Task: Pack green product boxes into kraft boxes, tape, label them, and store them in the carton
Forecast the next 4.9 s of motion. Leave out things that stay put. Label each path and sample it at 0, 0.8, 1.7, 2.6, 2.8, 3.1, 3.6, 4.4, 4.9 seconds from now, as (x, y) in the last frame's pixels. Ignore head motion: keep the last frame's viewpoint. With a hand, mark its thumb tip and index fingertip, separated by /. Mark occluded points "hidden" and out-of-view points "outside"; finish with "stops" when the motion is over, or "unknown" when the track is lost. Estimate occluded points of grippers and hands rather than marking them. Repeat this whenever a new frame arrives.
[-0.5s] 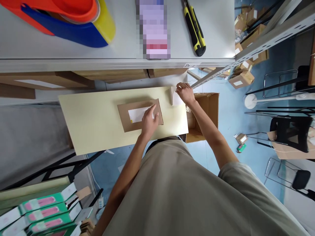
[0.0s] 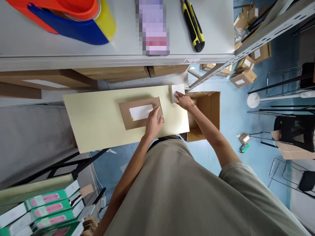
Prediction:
white shipping label: (178, 92) (177, 81) (188, 76) (175, 114) (170, 122) (168, 128) (160, 141) (152, 142) (161, 123)
white label backing paper: hidden hidden hidden hidden hidden hidden hidden (140, 158) (55, 151)
left hand: (161, 116)/(161, 106) (176, 106)/(175, 90) (178, 105)/(172, 92) (161, 126)/(161, 124) (157, 138)/(157, 136) (156, 145)/(156, 144) (158, 160)/(157, 156) (149, 148)/(149, 147) (62, 150)/(65, 150)
right hand: (177, 103)/(174, 97) (176, 69)/(176, 69) (190, 64)/(189, 69) (189, 112)/(190, 116) (182, 119)/(186, 121) (180, 125)/(183, 126) (165, 136)/(170, 134) (153, 144)/(156, 143) (163, 120)/(165, 123)

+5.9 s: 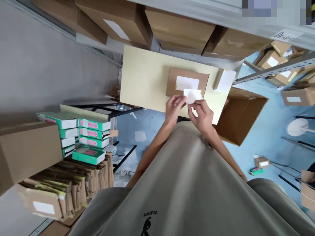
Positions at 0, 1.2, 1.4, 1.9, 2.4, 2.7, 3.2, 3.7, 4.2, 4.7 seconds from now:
white shipping label: (192, 96) (173, 114) (177, 101) (186, 84) stops
left hand: (186, 96)/(183, 98) (171, 102)/(171, 105) (170, 98)/(168, 100) (176, 80)/(176, 81) stops
right hand: (189, 107)/(188, 107) (179, 127)/(177, 129) (188, 111)/(188, 113) (197, 86)/(197, 92) (197, 87)/(196, 92) (196, 87)/(195, 91) (196, 88)/(195, 90) (196, 88)/(195, 90) (197, 85)/(196, 82) (173, 93)/(183, 78)

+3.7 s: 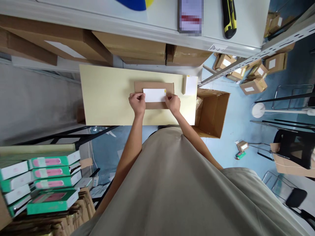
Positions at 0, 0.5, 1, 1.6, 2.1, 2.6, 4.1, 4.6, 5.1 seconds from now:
small kraft box: (154, 95) (154, 95) (154, 95) (154, 95) (154, 95) (168, 114) (205, 117) (198, 113) (200, 109)
white shipping label: (155, 95) (155, 95) (156, 96) (155, 95) (154, 95) hidden (212, 116) (204, 115) hidden
left hand: (143, 94)/(144, 94) (143, 94)/(145, 94) (144, 94)/(145, 94) (140, 95)/(141, 96) (141, 102)/(129, 99) (153, 117)/(146, 112) (202, 113)/(206, 110) (198, 112)/(202, 109) unknown
right hand: (166, 97)/(165, 99) (165, 95)/(164, 92) (144, 107)/(151, 90) (144, 112)/(143, 94) (168, 111)/(174, 98) (184, 118)/(182, 113) (207, 128)/(204, 128) (197, 119)/(196, 119) unknown

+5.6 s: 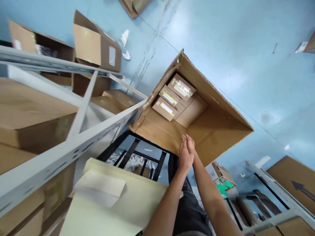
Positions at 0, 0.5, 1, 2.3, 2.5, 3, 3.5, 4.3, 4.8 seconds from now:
left hand: (189, 147)/(187, 138) (187, 183)/(186, 170) outside outside outside outside outside outside outside
right hand: (187, 133)/(187, 135) (198, 165)/(194, 157) outside outside outside outside outside outside outside

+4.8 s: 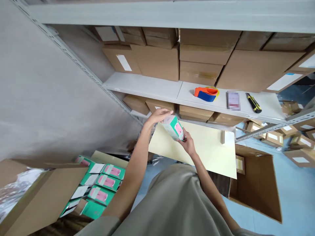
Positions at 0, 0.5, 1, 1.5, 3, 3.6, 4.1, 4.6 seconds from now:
green product box: (173, 127) (176, 121) (178, 122) (168, 117) (164, 124) (159, 139) (162, 155) (160, 161)
left hand: (173, 114)/(170, 115) (169, 118)/(174, 119) (173, 138)/(175, 129) (173, 137)/(165, 122) (165, 138)/(161, 134) (160, 149)/(160, 143) (162, 166)/(160, 155) (159, 167)/(157, 154)
right hand: (176, 139)/(181, 127) (179, 133)/(175, 133) (182, 132)/(179, 136) (173, 132)/(175, 125) (168, 134)/(175, 125) (165, 146)/(174, 135) (168, 153)/(180, 140) (166, 162)/(177, 145)

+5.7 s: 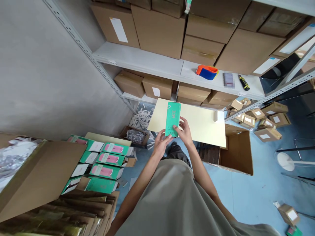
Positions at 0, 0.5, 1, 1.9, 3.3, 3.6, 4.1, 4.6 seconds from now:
green product box: (173, 119) (174, 120) (170, 120) (172, 119) hidden (164, 106) stops
left hand: (172, 135)/(166, 131) (168, 133)/(169, 131) (170, 135)/(161, 133) (161, 117)/(160, 118) (164, 110)/(162, 111) (155, 120)/(154, 122) (69, 217)/(70, 214) outside
right hand: (173, 126)/(179, 117) (177, 126)/(177, 120) (168, 121)/(178, 109) (173, 124)/(175, 118) unknown

